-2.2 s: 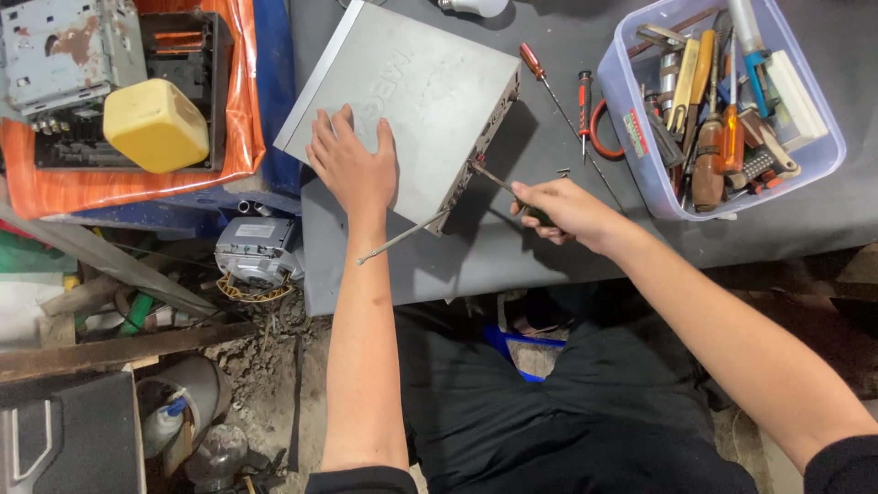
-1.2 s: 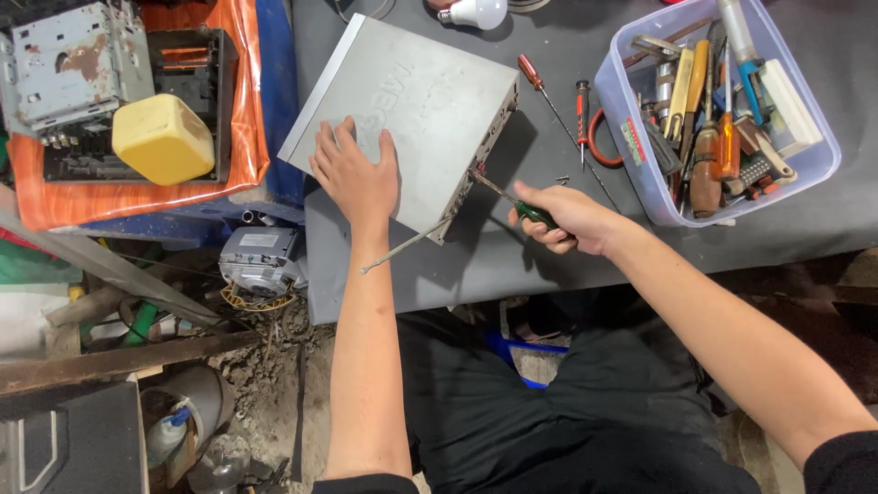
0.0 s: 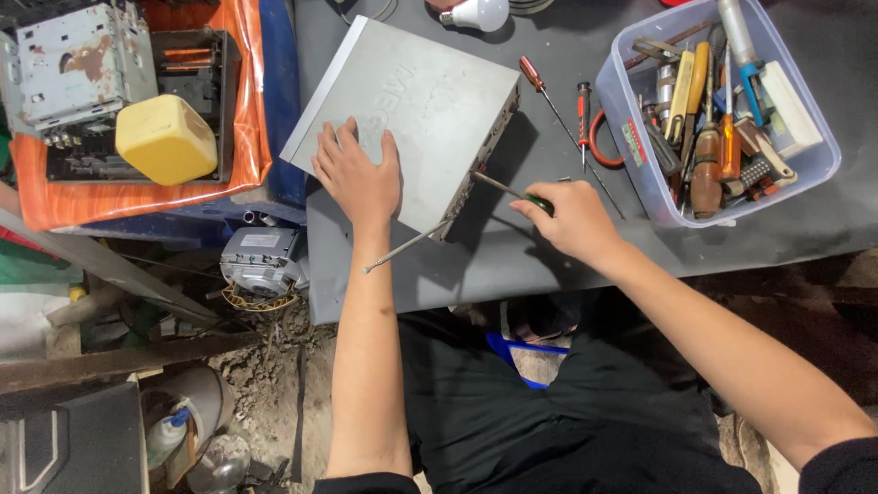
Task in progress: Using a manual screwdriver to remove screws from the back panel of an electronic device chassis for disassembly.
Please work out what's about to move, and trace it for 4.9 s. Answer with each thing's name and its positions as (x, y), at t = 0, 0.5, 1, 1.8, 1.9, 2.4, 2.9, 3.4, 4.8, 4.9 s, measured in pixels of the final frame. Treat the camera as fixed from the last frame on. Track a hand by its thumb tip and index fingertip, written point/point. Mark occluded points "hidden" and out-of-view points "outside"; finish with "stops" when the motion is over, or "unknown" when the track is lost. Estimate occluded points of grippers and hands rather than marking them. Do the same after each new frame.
green-handled screwdriver: (524, 198) (522, 206) (525, 197) (525, 203) (525, 198) (525, 203) (525, 200) (524, 199) (520, 172) (508, 170)
right hand: (516, 203)/(525, 212) (520, 190)/(520, 232) (522, 198)/(533, 204) (519, 200)/(525, 220) (521, 206)/(529, 210) (531, 197)/(528, 218) (517, 209)/(524, 197) (519, 207)/(520, 188) (491, 179)/(494, 179) (479, 175)/(481, 175)

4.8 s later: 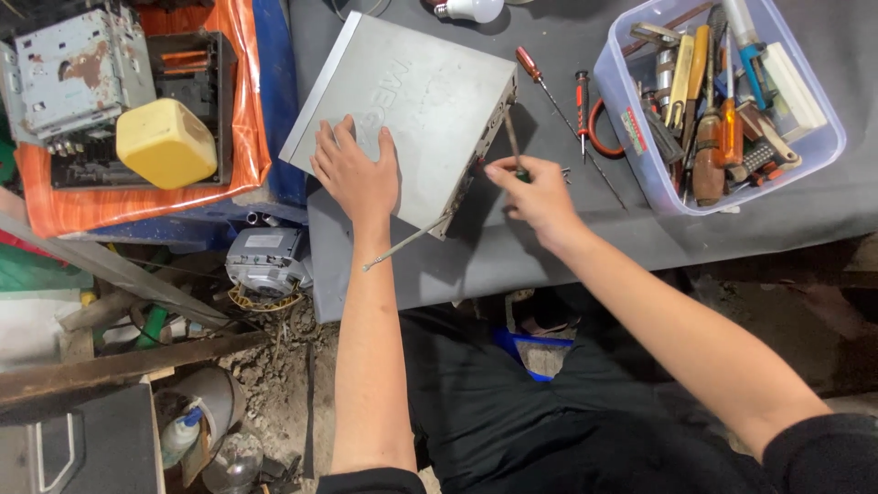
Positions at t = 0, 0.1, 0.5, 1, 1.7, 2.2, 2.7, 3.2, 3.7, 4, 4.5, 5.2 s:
green-handled screwdriver: (519, 166) (507, 164) (499, 166) (504, 166) (603, 181) (602, 188) (590, 196) (565, 199) (518, 204) (524, 200) stops
small metal screw: hidden (476, 163) (472, 167) (474, 165) (575, 178) (567, 177) stops
right hand: (490, 173)/(493, 174) (478, 170)/(480, 169) (471, 172)/(473, 174) (475, 172)/(477, 173) (580, 183)/(581, 183) (584, 188)/(582, 186) (586, 206)/(574, 186) (560, 211)/(558, 198) (523, 211)/(517, 207) (524, 203)/(520, 206) stops

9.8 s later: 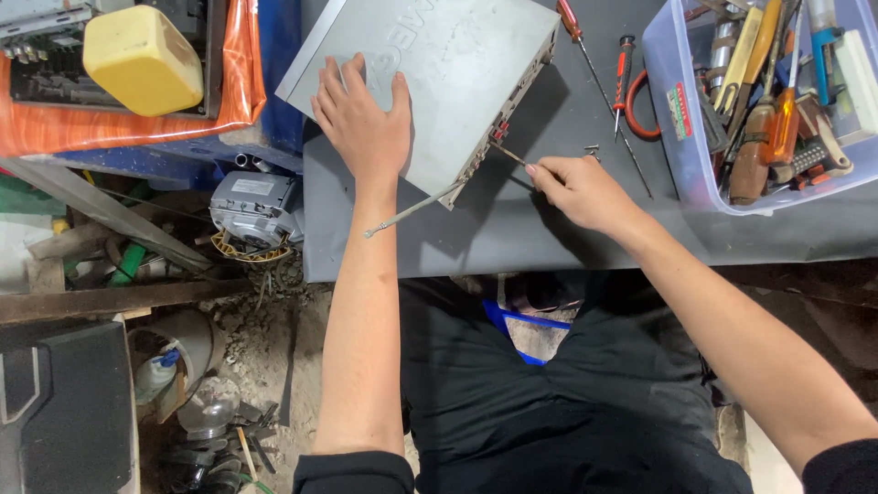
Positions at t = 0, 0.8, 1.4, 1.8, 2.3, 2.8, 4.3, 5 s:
left hand: (397, 77)/(363, 59) (398, 78)/(363, 58) (398, 77)/(364, 58) (398, 77)/(363, 57) (398, 76)/(363, 56) (402, 79)/(362, 58) (403, 78)/(364, 56) (342, 122)/(341, 103)
right hand: (534, 168)/(554, 196) (540, 180)/(525, 194) (535, 181)/(529, 184) (534, 186)/(542, 184) (539, 186)/(538, 208) (541, 170)/(565, 198) (528, 179)/(566, 201) (530, 180)/(561, 205)

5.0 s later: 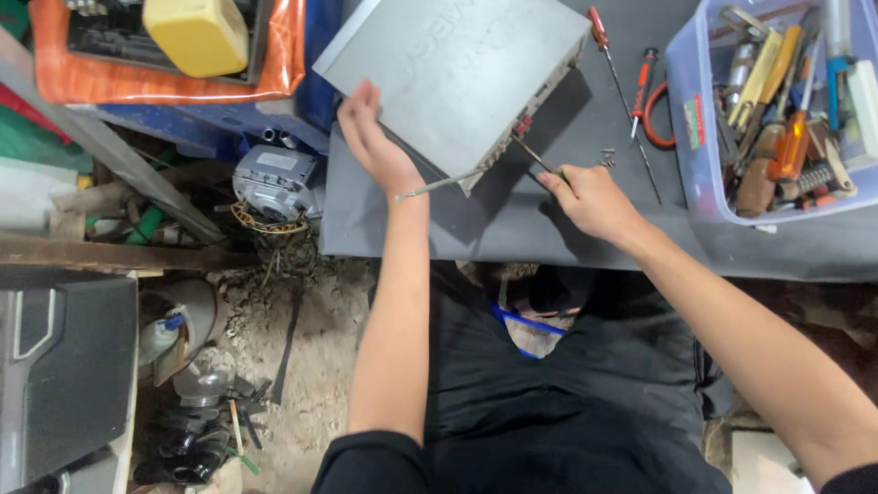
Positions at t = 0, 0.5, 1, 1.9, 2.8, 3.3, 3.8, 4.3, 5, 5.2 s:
left hand: (376, 97)/(376, 80) (355, 333)/(356, 327) unknown
right hand: (544, 174)/(571, 201) (544, 176)/(581, 197) (540, 173)/(574, 197) (545, 169)/(567, 196) (545, 172)/(574, 188) (553, 170)/(561, 190) (564, 165)/(553, 184) (553, 153)/(565, 178) (545, 169)/(563, 191) (546, 174)/(569, 190)

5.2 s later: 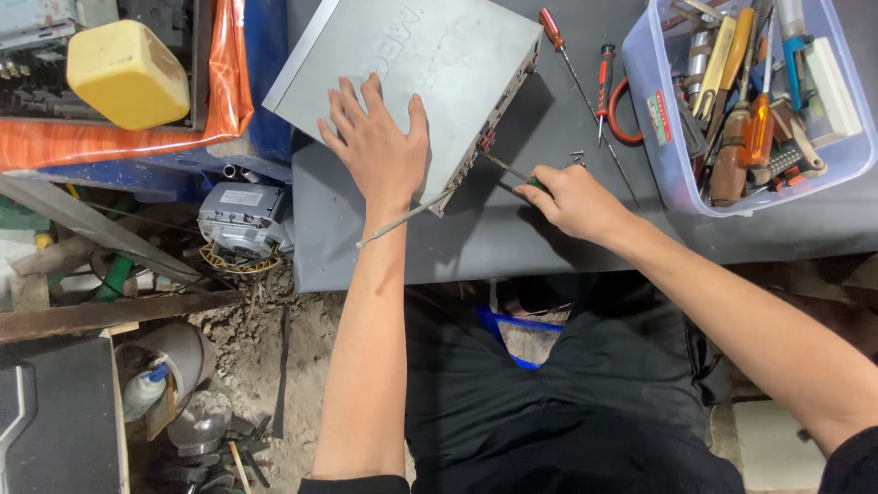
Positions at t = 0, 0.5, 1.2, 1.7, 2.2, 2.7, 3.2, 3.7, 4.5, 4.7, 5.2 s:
silver electronic device with antenna: (410, 85) (410, 85) (410, 85) (406, 78) (416, 82) (433, 62) (431, 49) (432, 59) (427, 75) stops
green-handled screwdriver: (530, 180) (546, 175) (570, 143) (557, 47) (579, 55) (615, 18) (617, 16) (612, 35) (591, 111) (590, 118) (588, 121)
left hand: (412, 102)/(375, 78) (413, 102)/(376, 80) (456, 223)/(414, 180) (454, 184)/(377, 178) (443, 188)/(356, 170) (448, 185)/(339, 115) (412, 168)/(349, 124) (410, 175)/(353, 133) (409, 198)/(373, 167) (411, 198)/(382, 171) (410, 201)/(383, 179)
right hand: (521, 190)/(547, 203) (532, 181)/(557, 204) (549, 147)/(552, 180) (547, 38)/(532, 46) (562, 42)/(553, 66) (593, 4)/(593, 40) (603, 1)/(583, 19) (595, 21)/(580, 36) (593, 83)/(581, 109) (592, 92)/(580, 119) (580, 101)/(567, 119)

